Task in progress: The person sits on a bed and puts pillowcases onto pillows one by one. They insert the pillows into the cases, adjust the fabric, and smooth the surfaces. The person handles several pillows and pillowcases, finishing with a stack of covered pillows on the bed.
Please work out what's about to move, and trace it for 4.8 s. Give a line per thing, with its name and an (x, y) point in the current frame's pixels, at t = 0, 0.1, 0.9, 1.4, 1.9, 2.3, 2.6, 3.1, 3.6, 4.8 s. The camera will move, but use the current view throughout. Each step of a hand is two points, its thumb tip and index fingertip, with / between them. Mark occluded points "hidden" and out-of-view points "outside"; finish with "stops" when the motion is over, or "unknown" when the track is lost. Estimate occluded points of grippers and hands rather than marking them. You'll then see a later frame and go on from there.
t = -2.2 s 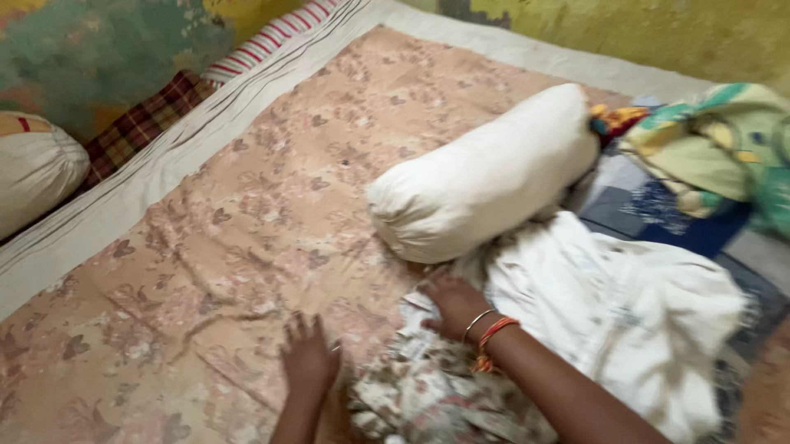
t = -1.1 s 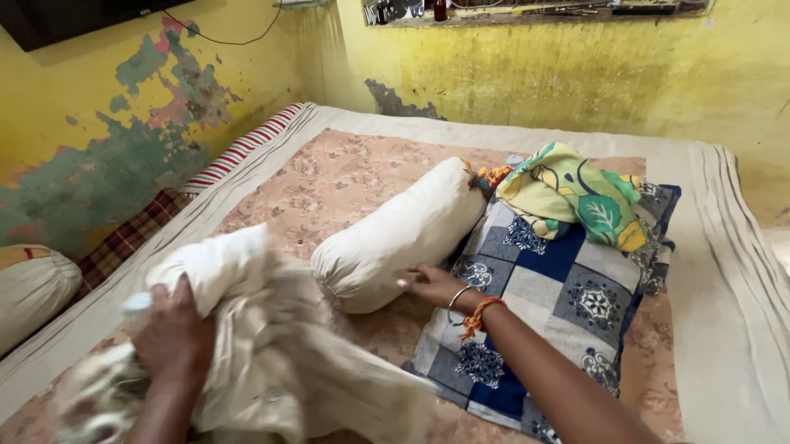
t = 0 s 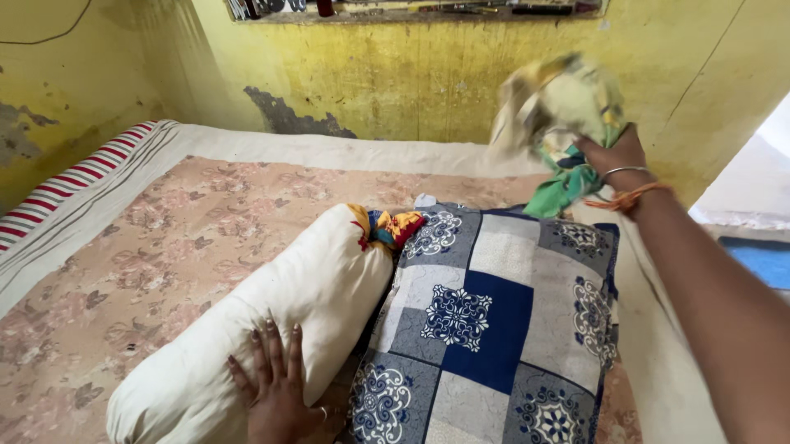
green and yellow leaf-print cloth: (562, 130) (585, 150) (577, 220) stops
blue and grey patchwork pillowcase: (484, 331) (484, 331) (452, 392) outside outside outside outside outside outside outside
left hand: (332, 411)/(292, 326) (332, 409)/(291, 327) (321, 398)/(301, 358) outside outside outside outside outside (237, 381)/(236, 375) outside
right hand: (569, 150)/(600, 139) (559, 206)/(599, 176) (474, 223)/(571, 192) outside outside (404, 421)/(407, 425) (294, 387)/(293, 381) (358, 423)/(386, 391) outside outside

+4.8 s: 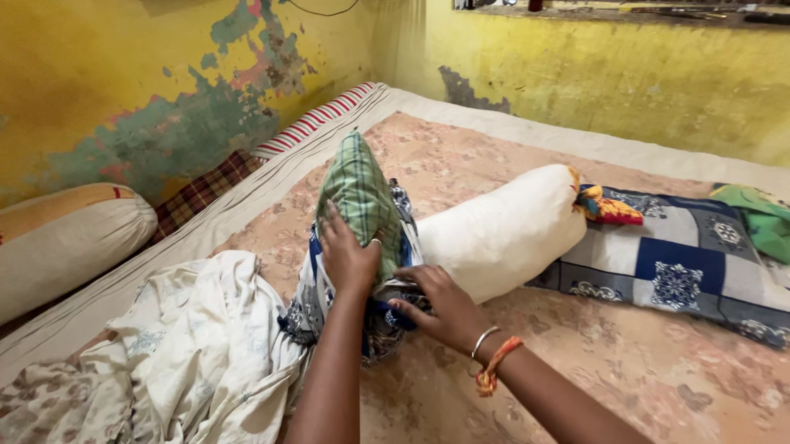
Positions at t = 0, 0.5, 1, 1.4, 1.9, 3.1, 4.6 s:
blue and grey patchwork pillowcase: (352, 302) (392, 266) (398, 266) (328, 289) (356, 284) (349, 267) (364, 309)
green checked pillow: (360, 203) (365, 222) (354, 241) (387, 262) (477, 328) (494, 317) (501, 258)
left hand: (379, 241)/(325, 204) (372, 220)/(324, 190) (350, 219)/(313, 198) (374, 282)/(345, 232) (450, 277)/(427, 253) (344, 254)/(341, 256) (366, 222)/(370, 260)
right hand: (390, 306)/(398, 272) (382, 346)/(382, 341) (373, 361)/(373, 345) (436, 352)/(425, 353) (497, 264)/(532, 236) (515, 295)/(528, 277) (587, 212)/(604, 224)

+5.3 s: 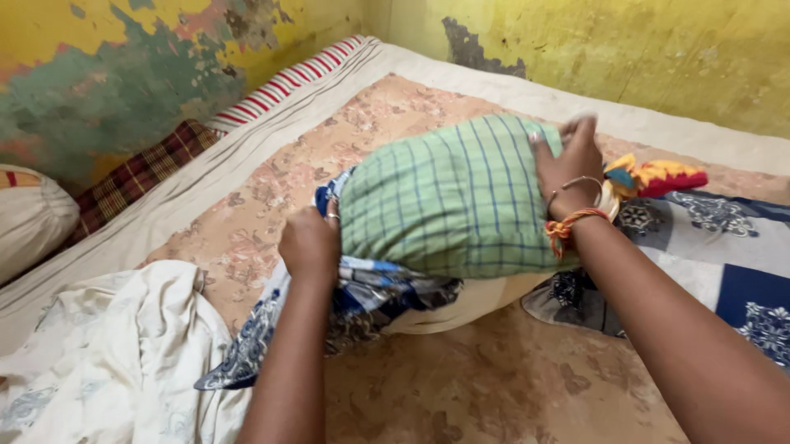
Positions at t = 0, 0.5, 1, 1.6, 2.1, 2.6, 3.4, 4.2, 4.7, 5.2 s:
blue and grey patchwork pillowcase: (339, 302) (307, 314) (293, 313) (511, 242) (489, 194) (458, 216) (432, 360) (415, 319) (433, 325) (517, 289)
green checked pillow: (451, 200) (434, 215) (544, 304) (744, 328) outside outside outside outside outside (689, 442)
left hand: (336, 203)/(320, 228) (325, 251)/(301, 242) (389, 353)/(396, 347) (613, 230)/(618, 154) (662, 253)/(548, 163) (461, 236)/(450, 208) (489, 331)/(434, 303) outside/(414, 430) (483, 343)/(459, 346) (473, 328)/(446, 297)
right hand: (533, 136)/(566, 133) (442, 285)/(426, 233) (504, 233)/(499, 174) (763, 266)/(740, 211) (604, 230)/(617, 147) (541, 281)/(598, 223) (537, 402)/(538, 351) (481, 383)/(503, 323) (584, 351)/(593, 340) (731, 283)/(743, 290)

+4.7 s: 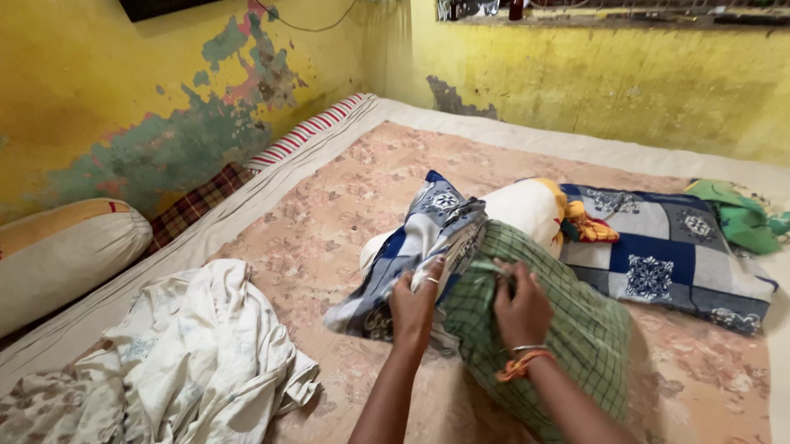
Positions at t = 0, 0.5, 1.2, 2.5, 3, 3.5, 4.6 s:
blue and grey patchwork pillowcase: (407, 259) (447, 223) (404, 269) (364, 256) (382, 268) (455, 299) (466, 80)
green checked pillow: (537, 333) (558, 313) (498, 353) (493, 348) (503, 308) stops
left hand: (435, 263)/(426, 276) (424, 245)/(410, 232) (398, 323)/(356, 277) (382, 259)/(335, 214) (360, 156)/(346, 113) (425, 275)/(416, 245) outside/(368, 7)
right hand: (505, 277)/(511, 272) (589, 229)/(598, 233) (454, 321)/(465, 328) (444, 304)/(472, 280) (404, 164)/(399, 164) (489, 103)/(478, 105) outside

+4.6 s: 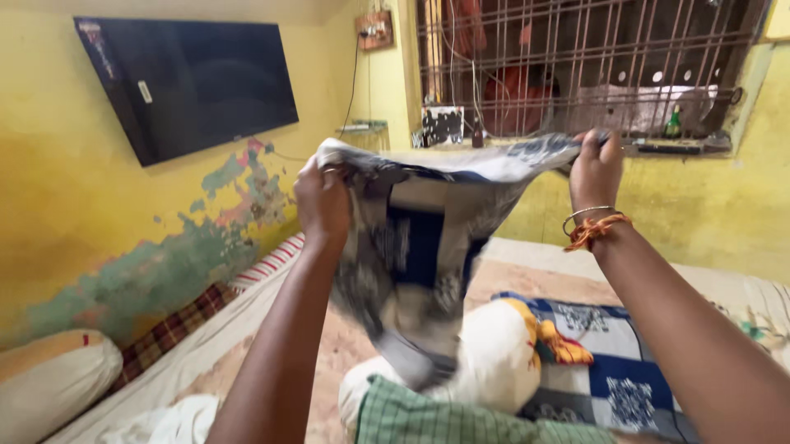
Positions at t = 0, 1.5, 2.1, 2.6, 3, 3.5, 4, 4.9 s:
blue and grey patchwork pillowcase: (426, 241) (378, 347) (394, 397) (399, 398) (387, 257) (443, 400) (424, 362) (434, 365)
left hand: (339, 178)/(339, 185) (276, 361)/(288, 355) (266, 439)/(277, 435) (324, 410)/(313, 431) (286, 209)/(301, 209) (301, 427)/outside (316, 320)/(321, 312) (354, 423)/(357, 399)
right hand: (577, 142)/(571, 144) (589, 310)/(578, 312) (527, 379)/(529, 364) (518, 365)/(513, 379) (556, 160)/(539, 155) (579, 393)/(571, 391) (506, 279)/(505, 282) (536, 398)/(513, 370)

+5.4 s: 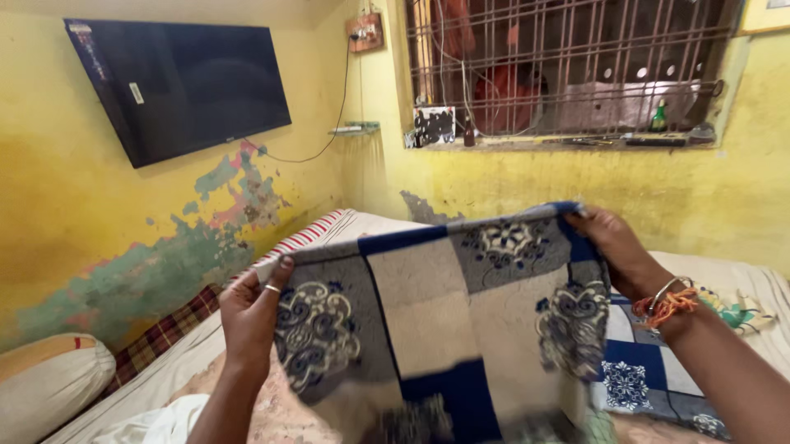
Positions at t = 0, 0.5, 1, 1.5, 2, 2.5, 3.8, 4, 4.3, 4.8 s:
blue and grey patchwork pillowcase: (438, 327) (447, 345) (500, 334) (460, 426) (430, 394) (453, 421) outside stops
pillow in blue patchwork cover: (648, 376) (648, 376) (648, 376) (648, 376) (648, 376) (648, 376) (648, 376) (630, 367) (624, 358) (518, 361)
left hand: (284, 267)/(289, 268) (436, 269)/(458, 277) (417, 289)/(406, 278) outside/(441, 434) (395, 356)/(384, 360) (425, 407)/(421, 388) outside/(603, 437) outside (590, 438)/(585, 429) (435, 328)/(408, 297)
right hand: (572, 220)/(562, 224) (469, 279)/(471, 270) (490, 251)/(486, 245) (539, 441)/outside (445, 352)/(460, 329) outside/(434, 405) outside (729, 419)/(766, 443) (729, 380)/(732, 398) outside

